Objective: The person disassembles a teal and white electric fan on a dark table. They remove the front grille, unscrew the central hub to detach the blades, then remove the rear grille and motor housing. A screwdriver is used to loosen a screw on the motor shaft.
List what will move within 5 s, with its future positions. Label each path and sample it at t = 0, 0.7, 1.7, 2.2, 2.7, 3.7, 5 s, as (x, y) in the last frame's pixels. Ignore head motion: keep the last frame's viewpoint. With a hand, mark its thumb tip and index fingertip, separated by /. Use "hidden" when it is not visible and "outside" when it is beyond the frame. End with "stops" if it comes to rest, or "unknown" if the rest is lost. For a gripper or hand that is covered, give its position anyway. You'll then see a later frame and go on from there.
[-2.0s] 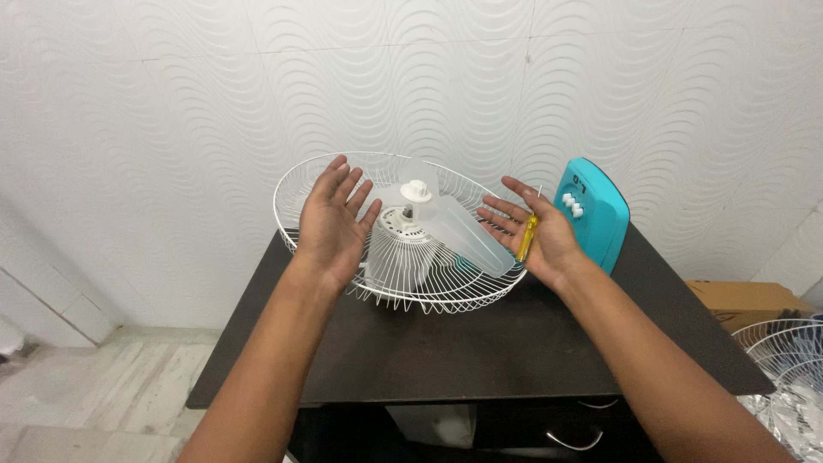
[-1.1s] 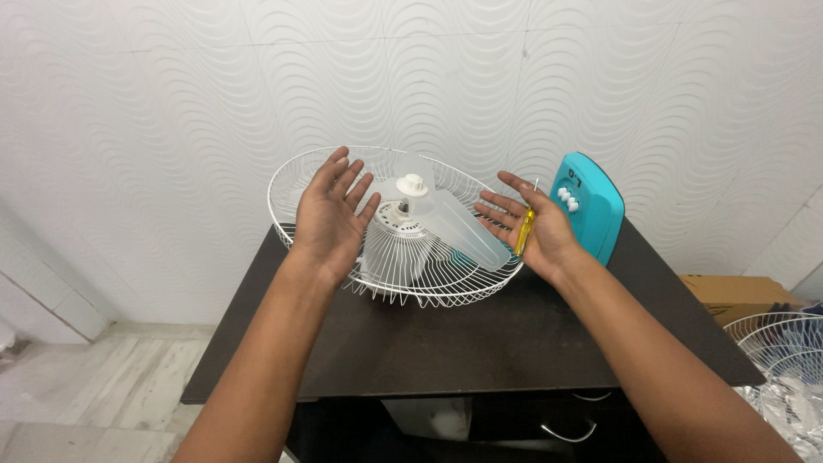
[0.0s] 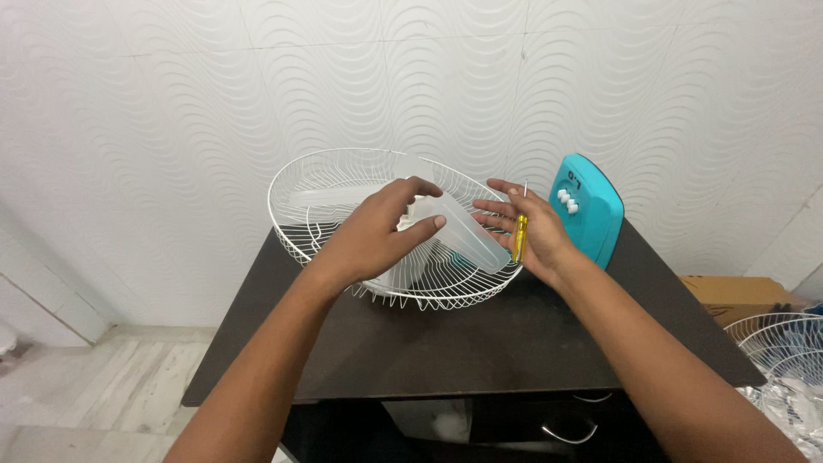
white wire fan grille with motor housing: (399, 231) (395, 232) (380, 247) (382, 254) (368, 249) (335, 244) (338, 255)
translucent three-blade fan propeller: (422, 206) (413, 202) (394, 219) (401, 227) (384, 227) (355, 235) (352, 249)
teal fan base with stand: (583, 220) (583, 220) (583, 220) (554, 237) (548, 238) (606, 248) (605, 247)
white round hub cap: (411, 187) (410, 188) (398, 209) (405, 218) (388, 219) (358, 230) (352, 247)
left hand: (444, 222)/(436, 196) (390, 257)/(404, 219) (257, 211)/(274, 183) (263, 218)/(278, 181) (239, 233)/(254, 185) (232, 244)/(231, 209) (219, 235)/(239, 208)
right hand: (515, 190)/(490, 186) (452, 252)/(470, 212) (431, 283)/(448, 217) (547, 232)/(584, 218) (549, 236)/(574, 236) (618, 243)/(651, 244) (609, 254)/(644, 249)

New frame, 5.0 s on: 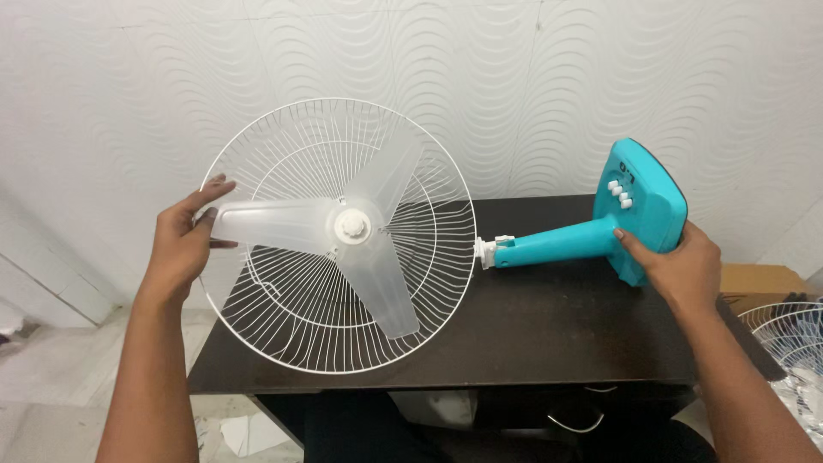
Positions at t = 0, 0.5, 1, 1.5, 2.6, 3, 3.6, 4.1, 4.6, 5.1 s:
white wire fan grille with motor housing: (338, 235) (357, 233) (359, 235) (364, 228) (374, 217) (371, 225) (386, 233) (403, 236) stops
translucent three-blade fan propeller: (352, 229) (378, 222) (377, 224) (388, 216) (396, 213) (389, 220) (399, 229) (411, 233) stops
teal fan base with stand: (616, 229) (616, 224) (624, 228) (616, 230) (613, 227) (613, 227) (589, 221) (589, 219) stops
white round hub cap: (352, 226) (378, 219) (375, 220) (390, 211) (398, 203) (390, 213) (402, 223) (412, 228) stops
left hand: (214, 214)/(235, 186) (243, 217)/(253, 179) (260, 198)/(267, 160) (320, 206)/(304, 176) (384, 257)/(386, 183) (351, 246)/(392, 198) (360, 258)/(402, 209) (378, 276)/(415, 214) (380, 275)/(410, 214) (407, 243)/(406, 214)
right hand: (618, 236)/(655, 232) (627, 220)/(672, 217) (646, 237)/(680, 225) (642, 233)/(676, 216) (425, 275)/(434, 224) (475, 246)/(491, 237) (580, 279)/(608, 218) (579, 258)/(618, 243) (579, 246)/(629, 241) (416, 252)/(422, 225)

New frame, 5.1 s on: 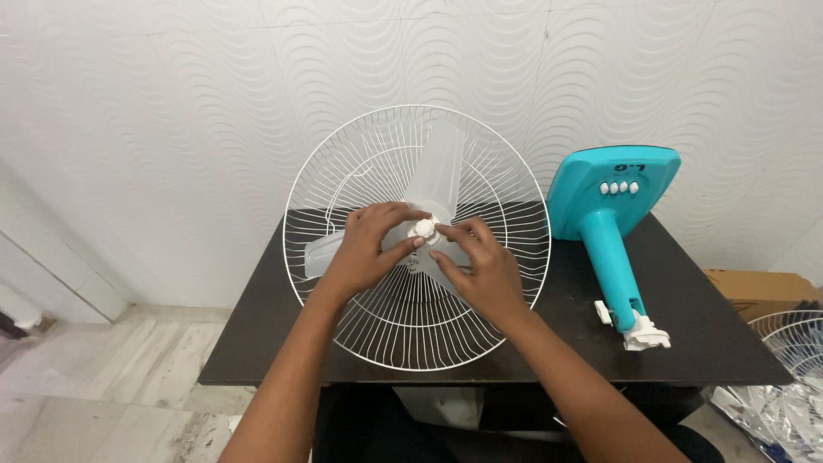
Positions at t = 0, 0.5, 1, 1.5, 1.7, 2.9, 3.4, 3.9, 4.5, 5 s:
left hand: (424, 245)/(424, 216) (430, 242)/(429, 222) (436, 239)/(428, 220) (437, 238)/(429, 219) (433, 239)/(417, 227) (437, 275)/(425, 206) (434, 280)/(423, 197) (431, 284)/(416, 198) (433, 284)/(422, 199) (442, 281)/(421, 201)
right hand: (433, 254)/(439, 227) (419, 269)/(444, 227) (434, 270)/(449, 232) (429, 278)/(444, 236) (434, 281)/(440, 239) (431, 238)/(433, 214) (428, 241)/(441, 217) (414, 236)/(443, 228) (422, 241)/(446, 227) (422, 237)/(450, 215)

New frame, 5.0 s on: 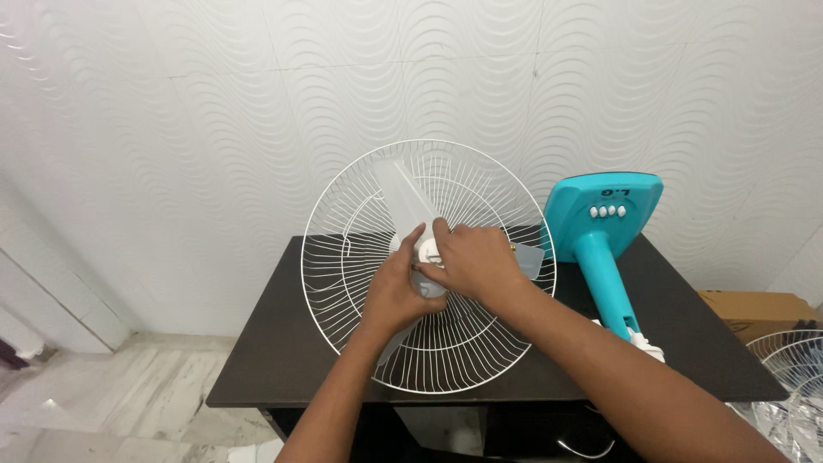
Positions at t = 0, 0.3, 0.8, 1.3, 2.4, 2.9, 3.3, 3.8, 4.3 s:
left hand: (441, 302)/(420, 226) (445, 298)/(420, 223) (444, 302)/(418, 224) (442, 306)/(413, 229) (443, 301)/(410, 259) (441, 305)/(414, 261) (442, 305)/(402, 250) stops
right hand: (422, 260)/(448, 239) (421, 262)/(427, 230) (427, 268)/(436, 246) (419, 270)/(448, 250) (424, 280)/(426, 245) (427, 277)/(432, 253) (423, 278)/(430, 258) stops

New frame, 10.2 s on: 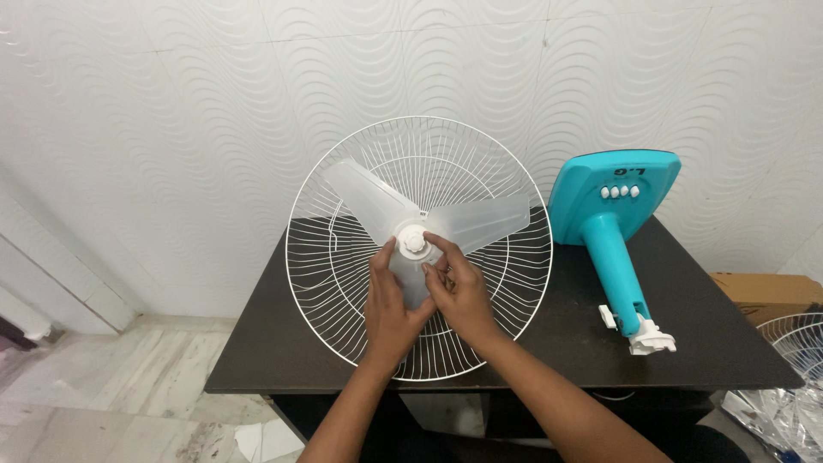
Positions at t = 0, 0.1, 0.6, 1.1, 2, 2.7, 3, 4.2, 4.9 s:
white wire fan grille with motor housing: (419, 248) (419, 248) (419, 248) (419, 248) (419, 248) (419, 248) (419, 248) (419, 247) (385, 252)
translucent three-blade fan propeller: (413, 240) (413, 240) (412, 239) (413, 239) (413, 240) (408, 237) (414, 236) (417, 239) (393, 242)
white round hub cap: (413, 240) (413, 240) (412, 239) (415, 239) (415, 240) (408, 236) (411, 235) (483, 266) (436, 306)
left hand: (445, 288)/(392, 241) (444, 285)/(398, 244) (445, 285)/(396, 243) (444, 285)/(398, 242) (442, 287)/(399, 242) (441, 287)/(395, 234) (436, 288)/(378, 228) (432, 290)/(384, 228) (412, 294)/(361, 228)
right hand: (425, 270)/(427, 239) (424, 268)/(428, 242) (424, 267)/(428, 239) (424, 267)/(431, 241) (423, 266)/(433, 242) (414, 269)/(420, 231) (401, 253)/(414, 224) (464, 280)/(492, 270) (425, 326)/(442, 308)

